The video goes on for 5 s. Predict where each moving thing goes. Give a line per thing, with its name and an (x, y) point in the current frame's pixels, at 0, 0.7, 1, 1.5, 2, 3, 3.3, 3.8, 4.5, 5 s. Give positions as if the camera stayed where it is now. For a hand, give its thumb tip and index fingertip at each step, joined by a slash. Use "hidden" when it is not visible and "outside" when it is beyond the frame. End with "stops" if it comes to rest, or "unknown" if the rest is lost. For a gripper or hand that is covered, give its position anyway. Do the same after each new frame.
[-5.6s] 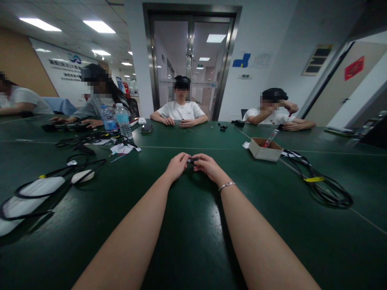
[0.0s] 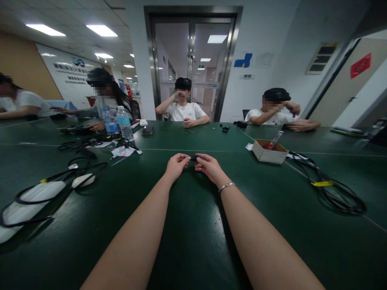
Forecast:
left hand: (191, 158)/(189, 157) (189, 156)/(187, 162) (188, 154)/(187, 164) (185, 153)/(184, 166) (184, 153)/(183, 166) (189, 156)/(186, 165) (192, 160)/(188, 161) (188, 159)/(188, 157) (187, 157)/(191, 159) (186, 156)/(190, 157)
right hand: (196, 159)/(196, 155) (195, 160)/(195, 157) (195, 160)/(195, 156) (194, 163)/(194, 155) (194, 164)/(193, 157) (194, 159)/(196, 161) stops

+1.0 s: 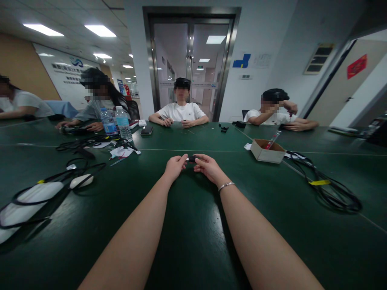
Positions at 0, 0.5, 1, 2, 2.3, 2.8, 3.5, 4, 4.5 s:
left hand: (187, 154)/(186, 164) (183, 153)/(183, 165) (183, 152)/(182, 166) (188, 155)/(185, 165) (191, 160)/(187, 161) (186, 159)/(187, 157) stops

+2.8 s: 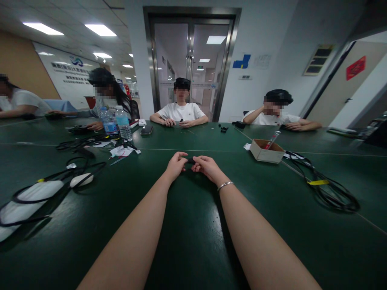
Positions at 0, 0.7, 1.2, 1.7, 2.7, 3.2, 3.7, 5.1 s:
right hand: (191, 157)/(194, 163) (192, 157)/(195, 162) (192, 156)/(195, 162) (192, 157)/(195, 162) (192, 157)/(194, 162) (190, 158)/(190, 159) (189, 164)/(193, 152) (191, 162)/(195, 155)

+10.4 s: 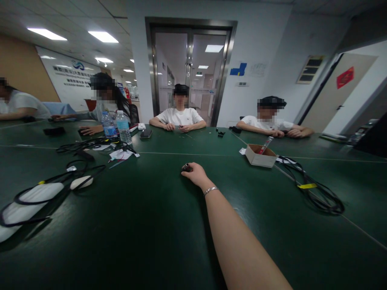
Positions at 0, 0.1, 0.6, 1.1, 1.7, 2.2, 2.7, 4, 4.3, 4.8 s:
right hand: (182, 174)/(183, 169) (181, 173)/(183, 170) (183, 169)/(183, 167) (183, 170)/(183, 167) (188, 165)/(188, 161) stops

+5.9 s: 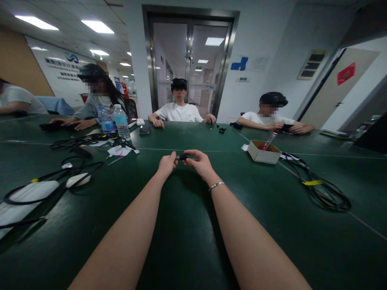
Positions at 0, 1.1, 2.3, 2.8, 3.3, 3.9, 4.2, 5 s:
left hand: (175, 152)/(176, 164) (185, 160)/(183, 159) (183, 159)/(182, 157) (182, 158)/(183, 157) (182, 156)/(183, 158) (184, 157)/(183, 157) (184, 158)/(183, 157) (184, 164)/(185, 156)
right hand: (185, 160)/(185, 153) (191, 159)/(191, 155) (191, 160)/(190, 155) (191, 160)/(190, 155) (190, 160)/(190, 155) (190, 160)/(190, 155) (190, 159)/(193, 155) (189, 159)/(193, 158)

